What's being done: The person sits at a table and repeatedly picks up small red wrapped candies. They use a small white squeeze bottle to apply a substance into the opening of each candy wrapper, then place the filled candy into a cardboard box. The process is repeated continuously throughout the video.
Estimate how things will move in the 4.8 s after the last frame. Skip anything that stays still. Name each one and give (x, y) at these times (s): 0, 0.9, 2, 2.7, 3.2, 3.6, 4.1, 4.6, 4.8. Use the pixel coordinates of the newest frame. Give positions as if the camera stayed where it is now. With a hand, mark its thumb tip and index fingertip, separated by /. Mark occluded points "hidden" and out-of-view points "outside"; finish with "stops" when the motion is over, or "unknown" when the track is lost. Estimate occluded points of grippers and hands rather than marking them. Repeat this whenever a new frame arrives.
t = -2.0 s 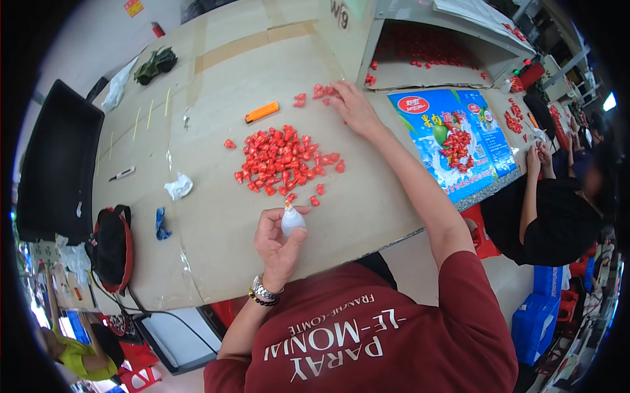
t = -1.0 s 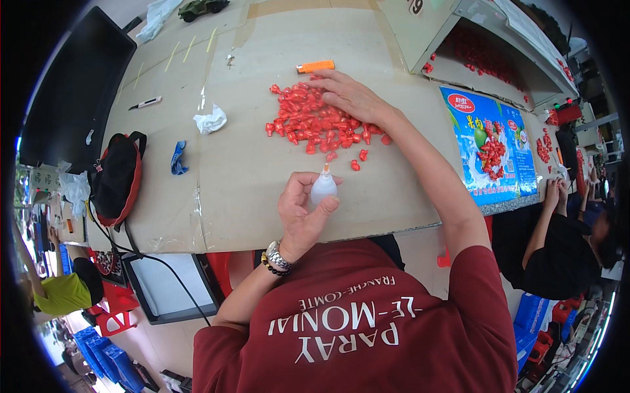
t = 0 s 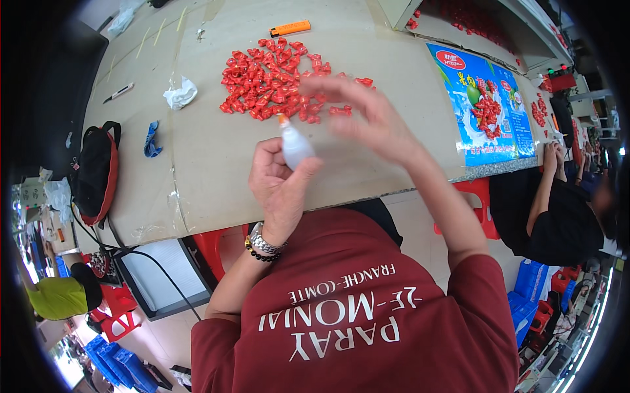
small white squeeze bottle: (296, 146) (406, 138) (378, 154) (374, 176) (370, 179) (369, 178) (376, 181) (371, 184) (370, 185)
small red candy-like piece: hidden (339, 120) (308, 167) (313, 170) (316, 171) stops
left hand: (314, 156)/(292, 142) (327, 119)/(333, 108) (291, 154)/(307, 163) (295, 164)/(319, 166) (297, 165)/(320, 175) (298, 166)/(321, 175) (301, 169)/(318, 167) (305, 170)/(316, 167) (305, 170)/(317, 167)
right hand: (328, 113)/(309, 83) (398, 139)/(394, 121) (373, 166)/(390, 140) (370, 184)/(381, 168) (365, 186)/(373, 174) (363, 185)/(372, 175) (372, 192)/(382, 176) (368, 195)/(377, 180) (367, 194)/(375, 182)

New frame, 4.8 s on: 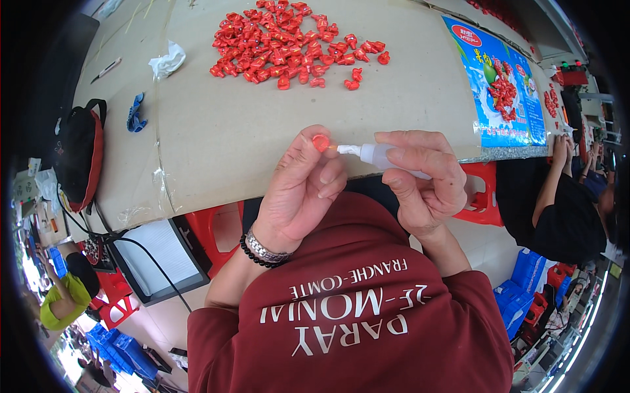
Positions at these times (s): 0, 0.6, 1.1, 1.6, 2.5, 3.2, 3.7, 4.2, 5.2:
small white squeeze bottle: (389, 156) (399, 153) (392, 153) (391, 153) (388, 154) (383, 158) (419, 118) (398, 78) (369, 107)
small red candy-like piece: (321, 143) (321, 140) (321, 140) (320, 139) (323, 141) (315, 142) (312, 142) (288, 142) (292, 142)
small red candy-like piece: (317, 83) (317, 83) (317, 83) (317, 83) (317, 83) (317, 83) (317, 83) (317, 83) (315, 114)
left hand: (308, 138)/(322, 134) (307, 138)/(321, 135) (307, 139)/(319, 136) (306, 141)/(313, 130) (310, 140)/(324, 137) (303, 136)/(327, 138) (299, 141)/(316, 140) (268, 136)/(293, 139) (279, 143)/(291, 136)

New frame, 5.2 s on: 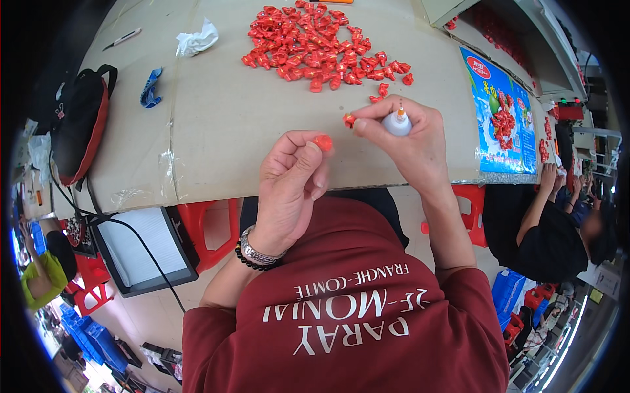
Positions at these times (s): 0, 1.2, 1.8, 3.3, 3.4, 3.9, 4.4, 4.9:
small white squeeze bottle: (398, 123) (381, 165) (380, 163) (380, 163) (379, 163) (389, 148) (388, 154) (396, 175)
small red candy-like piece: (323, 143) (337, 153) (340, 149) (343, 147) (343, 147) (348, 148) (348, 155) (352, 155)
small red candy-like piece: (349, 121) (344, 154) (347, 150) (351, 149) (351, 149) (356, 146) (354, 154) (362, 155)
left hand: (311, 142)/(321, 138) (331, 154)/(333, 157) (332, 153)/(334, 156) (334, 155)/(335, 155) (333, 155)/(334, 155) (340, 159)/(339, 147) (342, 161)/(339, 151) (340, 163)/(344, 151)
right hand: (361, 123)/(359, 118) (349, 158)/(357, 154) (347, 158)/(359, 153) (344, 158)/(358, 153) (344, 158)/(358, 153) (356, 149)/(360, 147) (354, 155)/(358, 154) (358, 164)/(368, 156)

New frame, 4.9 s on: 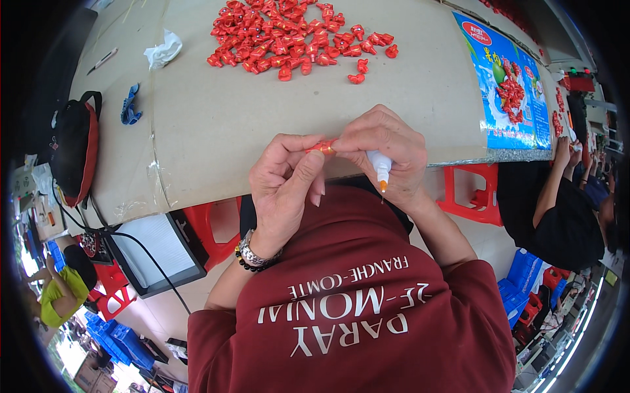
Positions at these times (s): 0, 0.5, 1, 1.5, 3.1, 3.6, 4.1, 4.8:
small white squeeze bottle: (380, 163) (379, 170) (392, 159) (497, 104) (400, 123) (382, 146) stops
small red candy-like piece: (320, 147) (325, 151) (332, 145) (469, 85) (468, 80) stops
small red candy-like piece: (330, 147) (334, 151) (345, 144) (476, 88) stops
left hand: (314, 155)/(320, 141) (319, 155)/(324, 147) (330, 153)/(334, 137) (322, 93)/(322, 75) (293, 130)/(313, 134) (289, 129)/(316, 137) (288, 131)/(318, 136) (289, 134)/(317, 132)
right hand: (337, 154)/(344, 144) (339, 159)/(346, 150) (349, 149)/(357, 143) (480, 93)/(481, 92) (393, 135)/(412, 110) (375, 168)/(393, 140) (370, 170)/(389, 146) (375, 167)/(395, 145)

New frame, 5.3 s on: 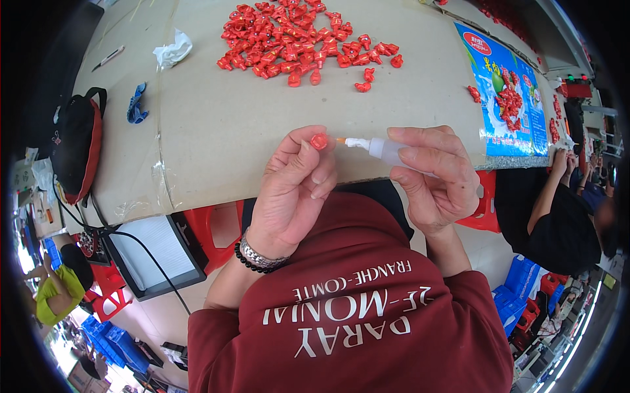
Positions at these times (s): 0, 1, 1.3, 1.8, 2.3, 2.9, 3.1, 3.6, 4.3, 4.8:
small white squeeze bottle: (397, 153) (395, 152) (393, 153) (398, 156) (397, 156) (399, 157) (401, 153) (430, 114) (433, 100) (384, 96)
left hand: (306, 143)/(321, 127) (310, 147)/(320, 129) (311, 150)/(318, 129) (307, 145)/(320, 130) (309, 148)/(320, 131) (310, 151)/(315, 131) (310, 150)/(315, 132) (294, 138)/(326, 139) (291, 136)/(322, 143) (292, 143)/(318, 143)
right hand: (388, 162)/(407, 153) (390, 161)/(406, 153) (384, 172)/(403, 155) (391, 169)/(409, 154) (389, 167)/(404, 153) (390, 176)/(410, 154) (393, 172)/(413, 152) (419, 127)/(422, 94) (398, 103)/(412, 90) (376, 96)/(380, 88)

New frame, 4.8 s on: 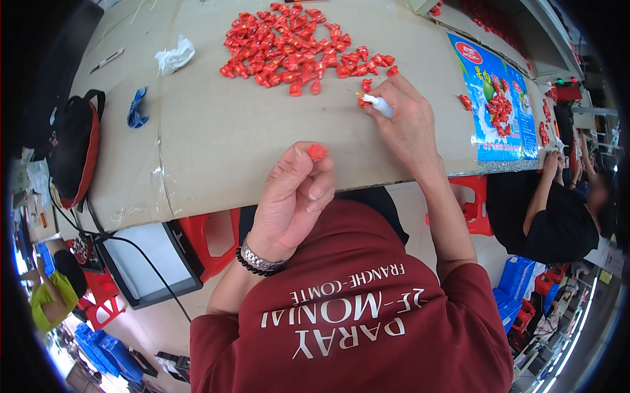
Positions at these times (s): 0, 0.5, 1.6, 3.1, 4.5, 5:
small white squeeze bottle: (381, 106) (385, 120) (392, 147) (388, 159) (394, 175) (397, 188)
small red candy-like piece: (317, 152) (321, 153) (341, 165) (340, 165) (335, 161) (337, 167)
small red candy-like piece: (363, 101) (369, 119) (350, 160) (348, 163) (351, 160) (353, 165)
left hand: (295, 151)/(320, 151) (302, 151)/(320, 153) (331, 164)/(336, 167) (337, 168)/(338, 165) (337, 168)/(332, 157) (337, 173)/(333, 155)
right hand: (373, 106)/(377, 98) (377, 120)/(376, 112) (351, 162)/(358, 152) (345, 169)/(352, 156) (356, 169)/(364, 160) (353, 177)/(363, 167)

